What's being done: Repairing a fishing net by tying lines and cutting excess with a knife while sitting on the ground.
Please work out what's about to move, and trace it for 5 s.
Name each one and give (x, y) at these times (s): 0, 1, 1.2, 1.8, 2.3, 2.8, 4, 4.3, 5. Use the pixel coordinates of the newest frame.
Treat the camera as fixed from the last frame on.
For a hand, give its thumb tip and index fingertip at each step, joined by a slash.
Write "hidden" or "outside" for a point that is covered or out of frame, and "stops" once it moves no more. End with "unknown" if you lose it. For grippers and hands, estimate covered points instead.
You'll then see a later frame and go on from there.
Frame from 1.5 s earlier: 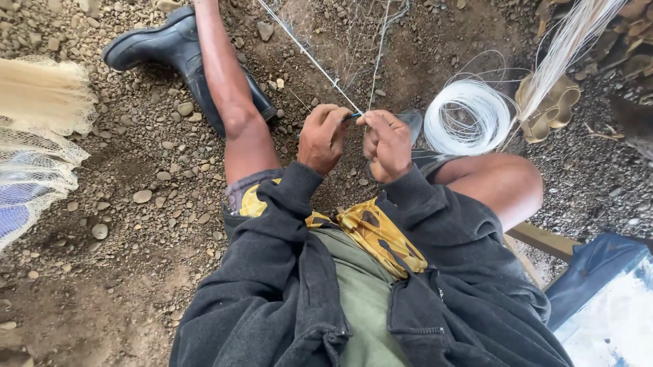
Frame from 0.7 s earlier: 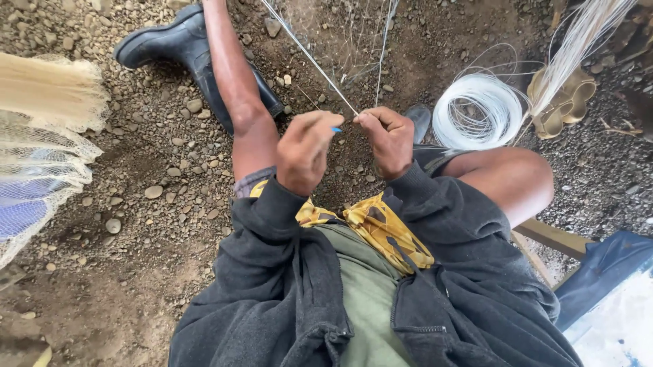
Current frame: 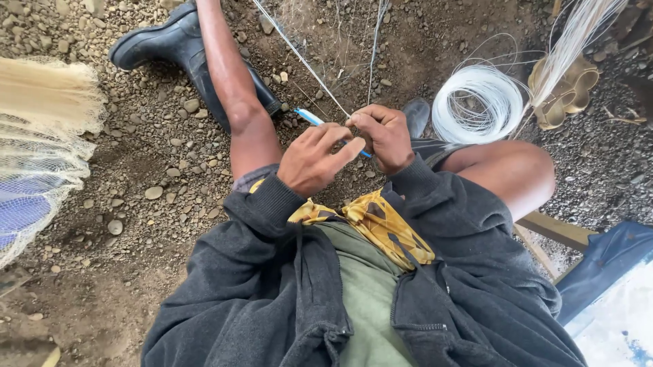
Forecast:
blue netting needle: (329, 131) (309, 150) (262, 169) (318, 133) (325, 146) (315, 147) (324, 146) (323, 152) (323, 145)
white net cord with fine mesh: (321, 84) (321, 86) (322, 86) (317, 87) (318, 89) (315, 97) (319, 93) (318, 93) (323, 90)
left hand: (347, 143)/(363, 139) (300, 161)/(307, 155) (239, 170)/(253, 164) (337, 129)/(340, 119) (331, 132)/(339, 124) (325, 133)/(333, 130) (334, 131)/(341, 127) (334, 136)/(340, 132) (333, 131)/(340, 131)
right hand: (354, 118)/(351, 123) (351, 123)/(348, 127) (351, 121)/(348, 125) (349, 124)/(345, 128) (349, 123)/(345, 129) (344, 132)/(337, 136) (347, 128)/(345, 135) (348, 126)/(345, 133) (353, 119)/(348, 119)

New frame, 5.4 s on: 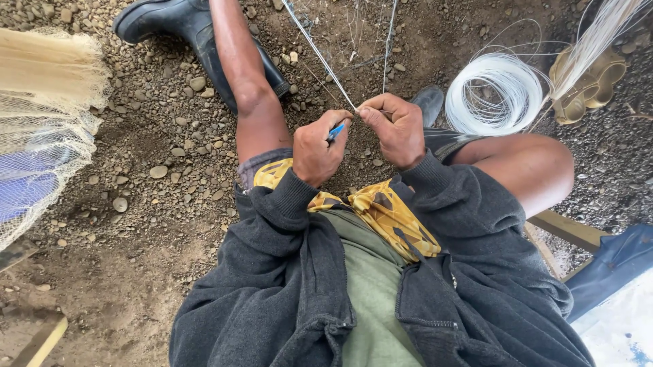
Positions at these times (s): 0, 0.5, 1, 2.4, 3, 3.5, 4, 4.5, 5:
blue netting needle: (335, 133) (337, 133) (326, 147) (368, 159) (327, 102) (329, 94) (336, 88) (305, 109) (284, 93)
white net cord with fine mesh: (333, 75) (333, 76) (331, 77) (340, 63) (341, 60) (325, 72) (320, 63) (328, 70) (329, 71)
left hand: (345, 119)/(351, 119) (345, 118)/(354, 117) (341, 131)/(349, 131) (375, 148)/(379, 134) (329, 109)/(333, 100) (332, 98)/(331, 90) (342, 93)/(338, 75) (298, 116)/(309, 108) (257, 96)/(261, 81)
right hand: (362, 108)/(359, 109) (361, 108)/(358, 111) (360, 111)/(357, 113) (369, 98)/(358, 108) (370, 97)/(361, 99) (349, 111)/(344, 115) (356, 109)/(342, 108) (354, 111)/(347, 110) (357, 111)/(348, 112)

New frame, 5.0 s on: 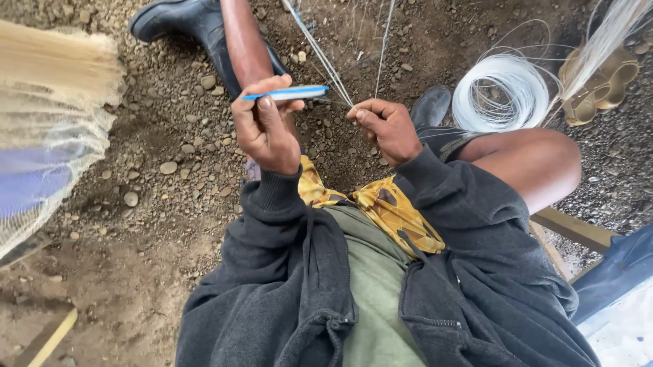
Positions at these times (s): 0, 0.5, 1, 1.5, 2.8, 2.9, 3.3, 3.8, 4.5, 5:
blue netting needle: (287, 94) (325, 114) (312, 87) (327, 120) (269, 133) (286, 158) (289, 113) (338, 88) (350, 90) (304, 102)
white net cord with fine mesh: (333, 74) (336, 73) (337, 74) (332, 82) (355, 63) (378, 44) (345, 66) (334, 72) (329, 65) (334, 73)
left hand: (261, 98)/(266, 83) (331, 112)/(335, 104) (341, 108)/(347, 109) (340, 148)/(352, 149) (264, 128)/(273, 124) (285, 151)/(293, 141) (286, 119)/(295, 104) (339, 97)/(340, 85) (344, 95)/(346, 82) (324, 110)/(337, 106)
right hand: (360, 113)/(352, 114) (361, 111)/(353, 114) (365, 111)/(356, 113) (355, 122)/(352, 113) (376, 93)/(375, 96) (405, 77)/(400, 77) (364, 102)/(365, 107) (354, 108)/(355, 114) stops

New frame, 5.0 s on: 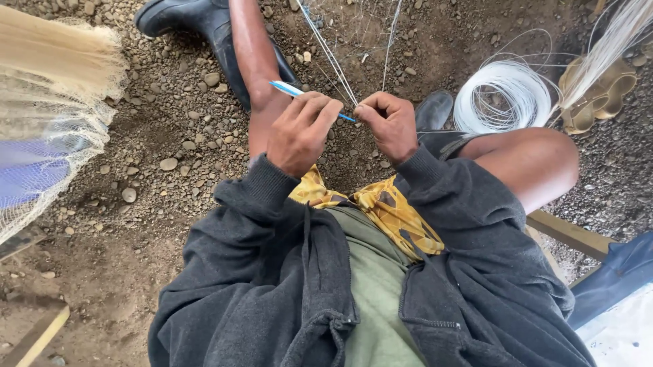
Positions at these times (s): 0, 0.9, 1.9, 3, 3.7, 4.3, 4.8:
blue netting needle: (309, 99) (287, 83) (242, 162) (313, 254) (320, 99) (345, 86) (311, 74)
left hand: (328, 108)/(342, 104) (326, 105)/(324, 107) (233, 162)/(251, 154) (323, 232)/(335, 224) (317, 105)/(327, 97) (335, 90)/(321, 58) (299, 81)/(299, 68)
right hand: (356, 108)/(358, 115) (355, 110)/(356, 118) (357, 110)/(348, 112) (352, 110)/(346, 117) (363, 98)/(357, 103) (359, 101)/(355, 102) (355, 104)/(353, 107)

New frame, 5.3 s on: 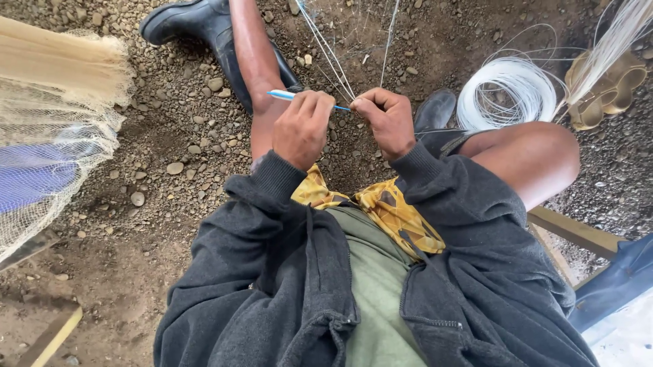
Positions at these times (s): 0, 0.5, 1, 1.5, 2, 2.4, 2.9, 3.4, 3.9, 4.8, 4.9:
blue netting needle: (306, 101) (324, 109) (326, 171) (297, 172) (297, 215) (322, 240) (273, 215) (250, 165) (249, 160) (341, 140) (350, 128)
white net cord with fine mesh: (336, 67) (340, 66) (328, 70) (329, 73) (329, 74) (326, 79) (333, 70) (356, 75) (352, 51) (348, 50) (346, 55)
left hand: (324, 102)/(331, 100) (348, 121)/(356, 117) (333, 189)/(347, 185) (306, 170)/(308, 155) (303, 204)/(313, 194) (333, 230)/(346, 219) (290, 202)/(302, 192) (273, 155)/(284, 145) (274, 154)/(280, 141) (342, 143)/(342, 117) (345, 138)/(343, 125)
right hand: (356, 100)/(353, 107) (362, 99)/(358, 103) (356, 106)/(347, 104) (354, 111)/(347, 112) (356, 111)/(347, 114) (344, 114)/(344, 123) (370, 96)/(358, 98) (399, 105)/(388, 104) (385, 89)/(379, 75) (382, 103)/(371, 84) (380, 106)/(374, 86)

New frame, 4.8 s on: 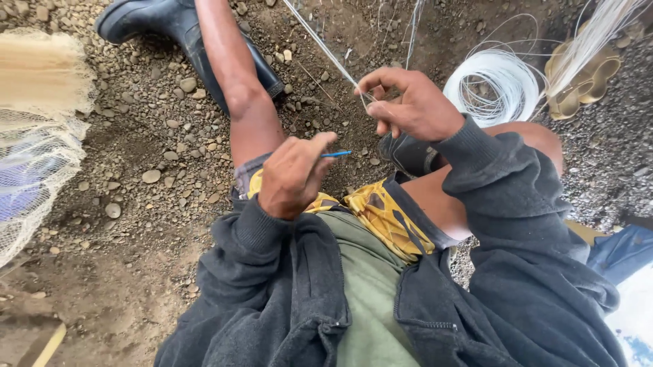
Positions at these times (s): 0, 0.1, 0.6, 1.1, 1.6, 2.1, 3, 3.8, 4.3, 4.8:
blue netting needle: (331, 155) (339, 141) (363, 108) (277, 81) (357, 120) (294, 66) (235, 120) (203, 87) (199, 139) (431, 235)
white net cord with fine mesh: (334, 58) (332, 63) (332, 64) (333, 59) (333, 60) (327, 62) (335, 68) (332, 81) (334, 79) (327, 73)
left hand: (332, 158)/(331, 132) (334, 151)/(332, 138) (370, 112)/(372, 104) (276, 82)/(294, 69) (354, 127)/(362, 97) (289, 62)/(297, 60) (254, 131)/(264, 128) (242, 81)/(236, 82) (240, 133)/(239, 137) (428, 213)/(436, 193)
right hand: (371, 113)/(359, 93) (370, 116)/(362, 95) (364, 118)/(361, 103) (364, 118)/(364, 93) (364, 118)/(359, 95) (365, 121)/(353, 97) (372, 126)/(360, 101) (378, 111)/(363, 111) (378, 115)/(366, 111) (363, 129)/(362, 111)

